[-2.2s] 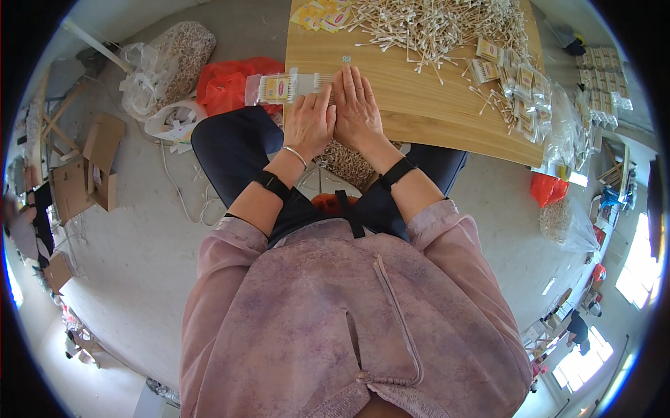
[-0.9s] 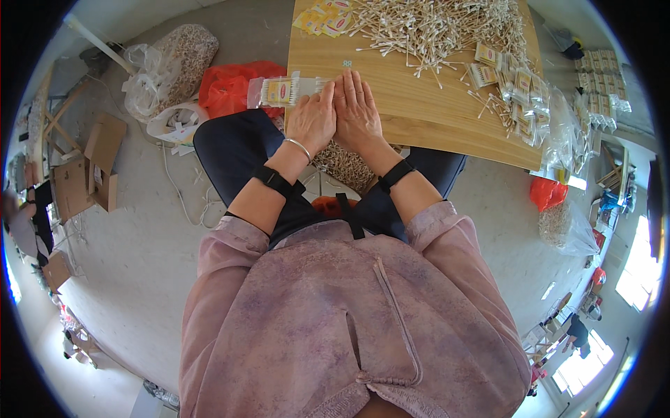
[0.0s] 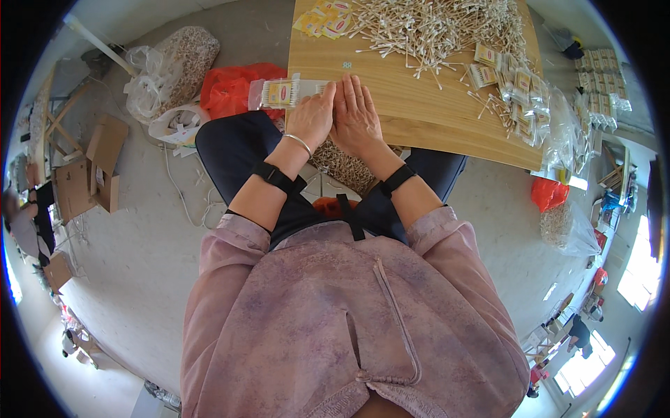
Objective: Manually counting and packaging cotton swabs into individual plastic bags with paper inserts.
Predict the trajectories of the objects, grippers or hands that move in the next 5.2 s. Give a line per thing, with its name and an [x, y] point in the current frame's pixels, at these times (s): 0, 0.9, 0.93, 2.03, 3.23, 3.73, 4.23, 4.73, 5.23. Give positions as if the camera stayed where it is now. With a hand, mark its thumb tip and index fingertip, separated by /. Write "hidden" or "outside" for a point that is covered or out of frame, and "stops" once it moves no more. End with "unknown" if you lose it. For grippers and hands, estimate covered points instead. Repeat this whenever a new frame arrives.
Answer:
clear swab bag with yellow label: [277, 94] [272, 96] [272, 96] [279, 93] [288, 96] [290, 94] [288, 94] [297, 95] [295, 95]
row of cotton swabs: [331, 90] [324, 97] [323, 97] [323, 96] [312, 95] [302, 95] hidden hidden hidden
left hand: [328, 104]/[329, 84] [305, 89]/[306, 69] [306, 88]/[308, 69] [277, 81]/[268, 65] [276, 87]/[276, 75] [276, 87]/[279, 75] [276, 85]/[279, 74] [278, 80]/[281, 81] [278, 80]/[280, 82]
right hand: [329, 116]/[341, 82] [316, 118]/[338, 83] [316, 119]/[338, 84] [314, 117]/[336, 83] [317, 91]/[333, 62] [308, 87]/[315, 61] [297, 89]/[303, 61] [306, 81]/[302, 73] [303, 81]/[304, 77]

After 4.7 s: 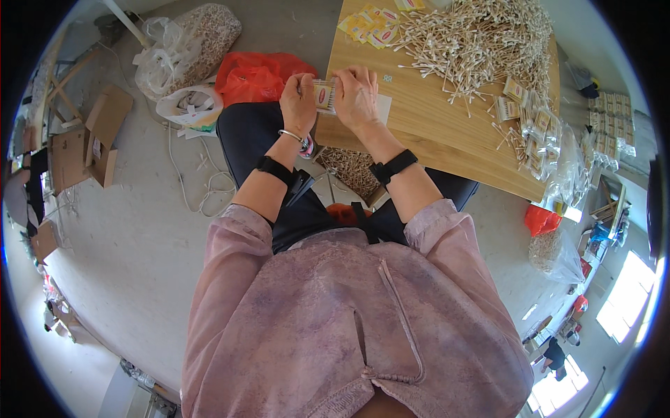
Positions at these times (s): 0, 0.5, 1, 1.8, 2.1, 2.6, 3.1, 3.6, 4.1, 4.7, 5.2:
left hand: [306, 77]/[308, 78] [306, 77]/[307, 79] [308, 76]/[309, 79] [299, 76]/[304, 78] [293, 75]/[298, 77] [327, 86]/[312, 67] [372, 120]/[377, 101] [370, 118]/[376, 104] [370, 119]/[373, 100] [371, 119]/[374, 91] [375, 104]/[374, 71]
right hand: [337, 84]/[333, 74] [333, 83]/[334, 78] [333, 82]/[336, 77] [329, 89]/[322, 85] [322, 94]/[315, 86] [405, 64]/[428, 49] [413, 97]/[416, 83] [408, 108]/[417, 88] [413, 85]/[428, 69] [402, 101]/[397, 87] [422, 106]/[428, 93]

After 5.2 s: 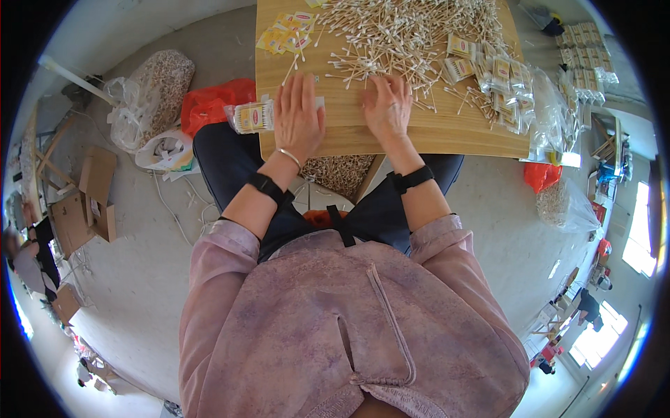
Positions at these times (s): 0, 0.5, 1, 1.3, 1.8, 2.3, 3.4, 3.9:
left hand: [320, 106]/[307, 75] [302, 75]/[300, 72] [318, 121]/[318, 113] [322, 119]/[315, 96] [325, 116]/[314, 94] [324, 117]/[316, 103] [320, 120]/[323, 108] [323, 120]/[318, 109]
right hand: [369, 93]/[371, 78] [363, 103]/[356, 93] [358, 105]/[350, 91] [345, 107]/[334, 94] [341, 93]/[339, 87] [346, 97]/[345, 92] [352, 92]/[352, 89] [346, 140]/[345, 135]

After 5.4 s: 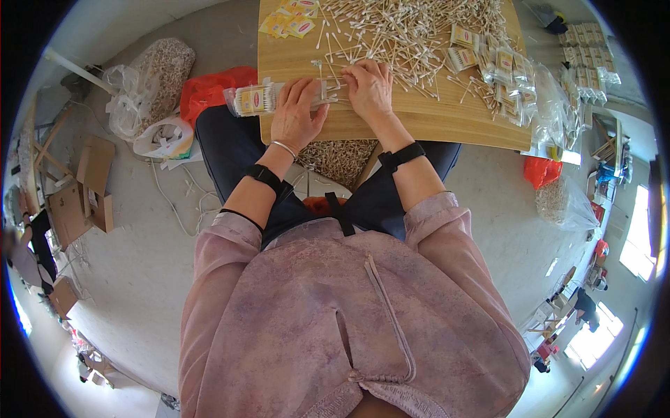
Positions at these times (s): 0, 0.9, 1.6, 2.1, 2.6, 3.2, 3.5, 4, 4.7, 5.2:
small bunch of cotton swabs: [329, 96] [327, 97] [331, 97] [333, 95] [326, 97] [318, 96] [313, 97] [312, 96] [314, 94] [325, 101]
left hand: [323, 107]/[315, 79] [319, 106]/[315, 83] [319, 106]/[323, 94] [319, 105]/[319, 88] [315, 108]/[310, 76] [305, 114]/[302, 86] [310, 110]/[310, 82] [317, 104]/[319, 79] [314, 101]/[318, 91] [323, 106]/[324, 88]
right hand: [347, 79]/[342, 73] [344, 74]/[338, 71] [350, 78]/[349, 65] [350, 96]/[351, 87] [365, 99]/[362, 96] [354, 108]/[352, 100] [340, 104]/[334, 94] [351, 73]/[353, 68] [358, 124]/[359, 119] [339, 88]/[335, 84]

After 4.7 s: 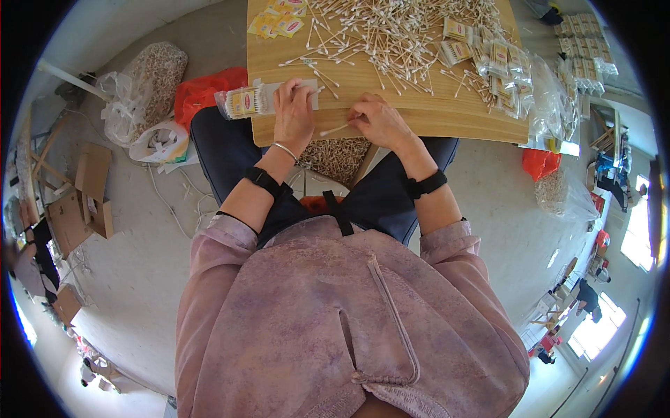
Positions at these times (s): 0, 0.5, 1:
right hand: [353, 122]/[353, 116] [332, 85]/[329, 82] [333, 78]/[330, 70]

